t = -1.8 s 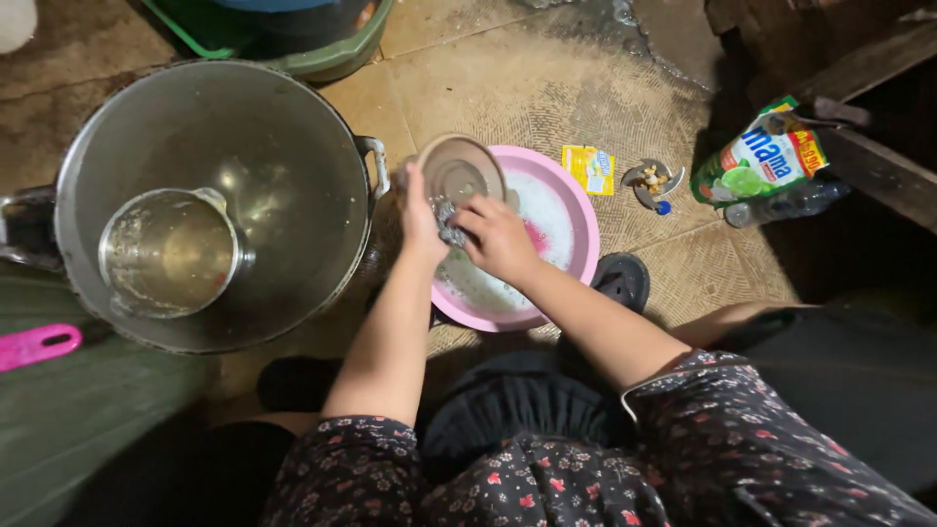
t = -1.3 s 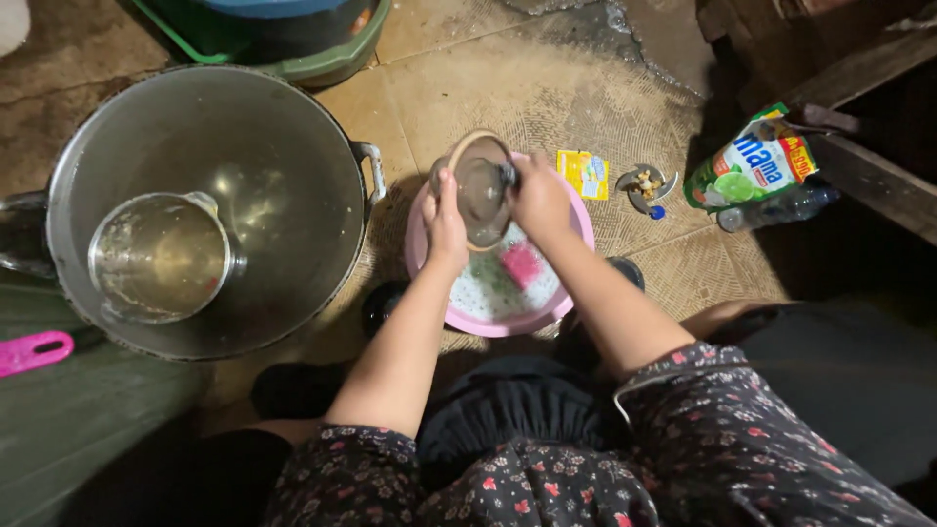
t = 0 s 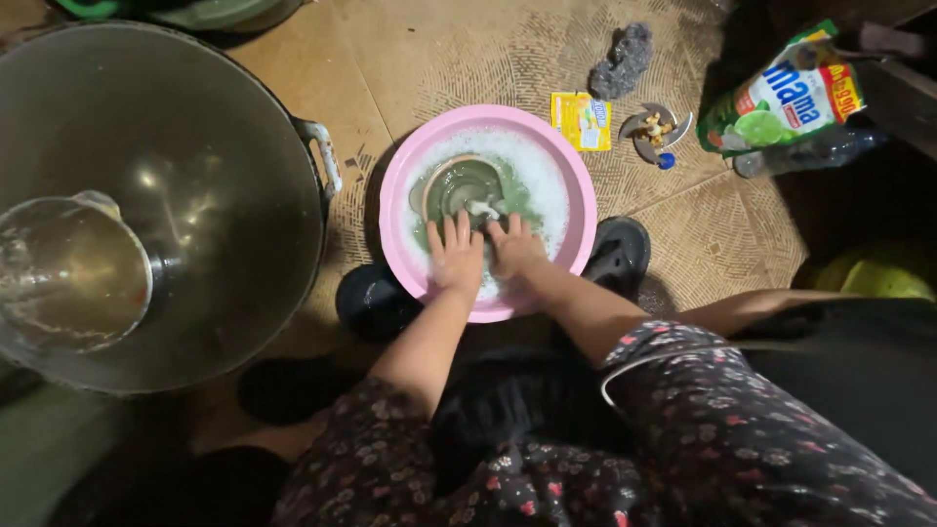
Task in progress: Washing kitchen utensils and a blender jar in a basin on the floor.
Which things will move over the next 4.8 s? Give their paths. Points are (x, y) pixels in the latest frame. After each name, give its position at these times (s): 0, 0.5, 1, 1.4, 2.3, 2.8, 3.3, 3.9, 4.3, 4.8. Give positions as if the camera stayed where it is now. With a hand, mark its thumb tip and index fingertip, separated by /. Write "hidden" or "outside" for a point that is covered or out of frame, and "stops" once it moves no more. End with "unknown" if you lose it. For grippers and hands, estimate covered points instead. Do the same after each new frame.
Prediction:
clear round plastic lid: (464, 195) (444, 212) (478, 170) (503, 160) (446, 143) (442, 144) (470, 150) (477, 148) (447, 154) (503, 180)
pink sponge: (514, 255) (511, 210) (457, 466) hidden hidden outside hidden hidden hidden hidden
left hand: (478, 257)/(475, 229) (474, 243)/(474, 232) (417, 166)/(429, 160) (374, 158)/(425, 128) (363, 132)/(390, 107) (354, 151)/(380, 120) (389, 155)/(409, 120) (402, 158)/(423, 126) (333, 153)/(370, 113) (416, 159)/(445, 168)
right hand: (493, 271)/(493, 229) (506, 220)/(507, 211) (452, 233)/(445, 192) (453, 205)/(448, 152) (472, 185)/(450, 149) (468, 195)/(449, 156) (480, 160)/(476, 140) (487, 146)/(491, 125) (481, 234)/(467, 220) (532, 155)/(522, 131)

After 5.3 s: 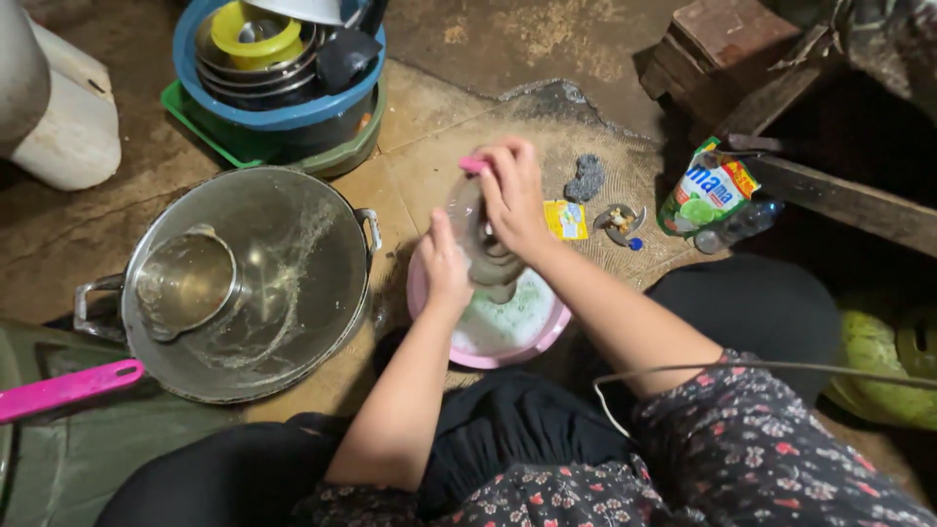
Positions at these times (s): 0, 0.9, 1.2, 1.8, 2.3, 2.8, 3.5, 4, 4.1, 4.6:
clear round plastic lid: (486, 231) (452, 210) (440, 203) (500, 263) (499, 247) (471, 220) (455, 202) (494, 250) (493, 225) (438, 206)
pink sponge: (473, 165) (503, 174) (501, 181) (459, 204) (476, 173) (466, 193) (452, 221) (475, 182) (510, 144) (497, 266)
left hand: (436, 207)/(459, 215) (370, 210)/(410, 188) (374, 203)/(416, 181) (434, 222)/(468, 206) (433, 220)/(460, 210) (414, 212)/(437, 205) (407, 218)/(421, 216) (438, 221)/(455, 213) (439, 218)/(458, 216) (361, 229)/(384, 212)
right hand: (480, 183)/(473, 175) (516, 184)/(507, 175) (512, 189)/(499, 181) (472, 211)/(460, 202) (473, 205)/(462, 187) (480, 232)/(471, 216) (470, 224)/(472, 222) (472, 194)/(464, 181) (503, 164)/(494, 164) (503, 195)/(493, 195)

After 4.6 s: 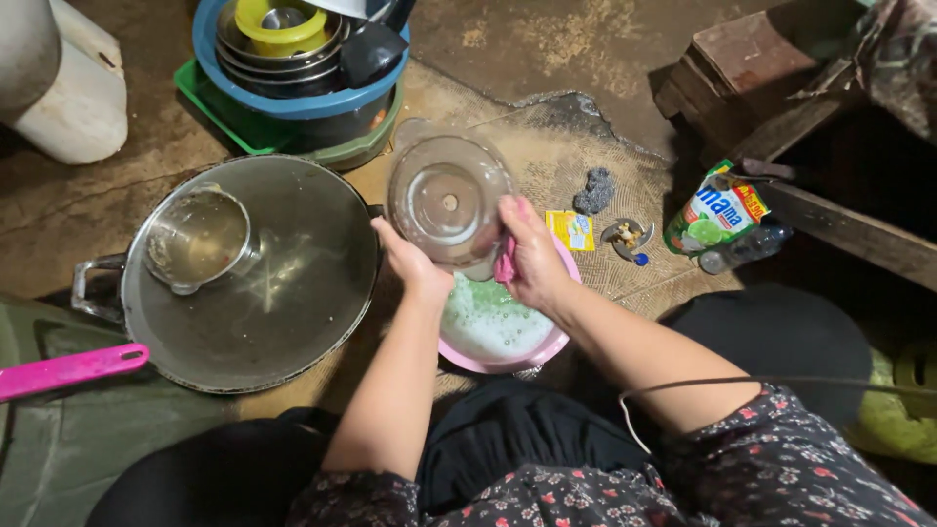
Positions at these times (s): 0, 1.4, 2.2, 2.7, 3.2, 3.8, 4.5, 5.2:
clear round plastic lid: (449, 202) (464, 267) (455, 243) (435, 205) (443, 214) (448, 239) (402, 232) (462, 232)
pink sponge: (505, 263) (460, 231) (402, 218) (382, 245) (382, 220) (412, 194) (383, 259) (476, 165)
left hand: (372, 220)/(394, 205) (457, 250)/(448, 241) (389, 219)/(420, 218) (368, 221)/(413, 218) (366, 217)/(391, 215) (380, 219)/(407, 220) (330, 223)/(354, 203) (443, 220)/(449, 214)
right hand: (516, 194)/(505, 194) (477, 271)/(478, 259) (442, 249)/(425, 235) (411, 249)/(409, 233) (432, 234)/(419, 217) (447, 234)/(429, 216) (434, 293)/(425, 272) (476, 171)/(488, 166)

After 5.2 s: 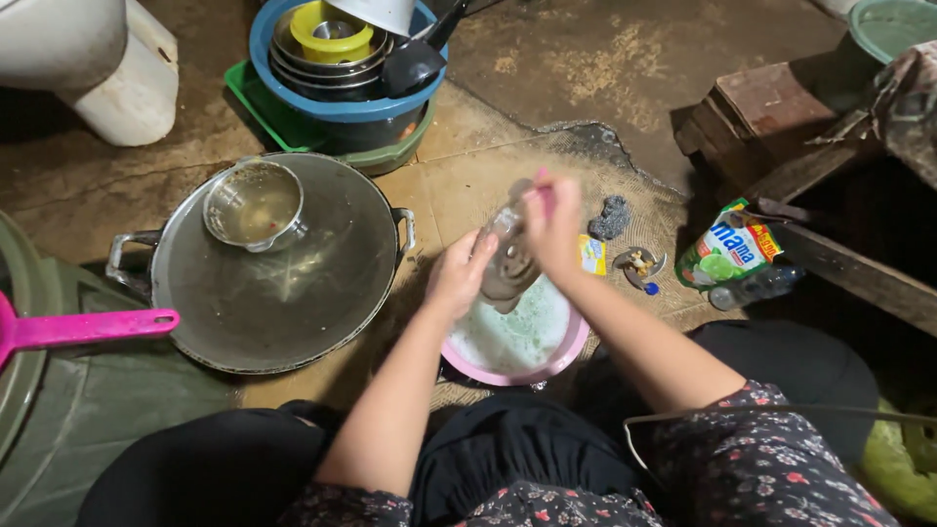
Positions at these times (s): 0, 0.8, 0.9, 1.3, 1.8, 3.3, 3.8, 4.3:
clear round plastic lid: (508, 252) (483, 249) (456, 249) (396, 351) (401, 369) (379, 345) hidden hidden
grey steel wool scourer: (611, 218) (611, 218) (611, 218) (611, 218) (611, 218) (611, 218) (585, 208) (580, 196)
pink sponge: (545, 190) (524, 254) (513, 282) (482, 299) (461, 305) (489, 195) stops
steel blender jar bowl: (253, 203) (253, 203) (253, 203) (253, 203) (253, 203) (269, 154) (411, 143) (410, 162)
left hand: (493, 238)/(496, 234) (461, 246)/(472, 239) (439, 242)/(446, 235) (435, 331)/(434, 329) (444, 378)/(427, 358) (279, 198)/(226, 186) (416, 189)/(405, 176) (413, 205)/(390, 190)
right hand: (528, 196)/(540, 192) (534, 225)/(536, 237) (519, 248)/(524, 266) (493, 312)/(505, 309) (480, 322)/(489, 318) (601, 229)/(630, 212) (593, 232)/(604, 236) (567, 218)/(590, 201)

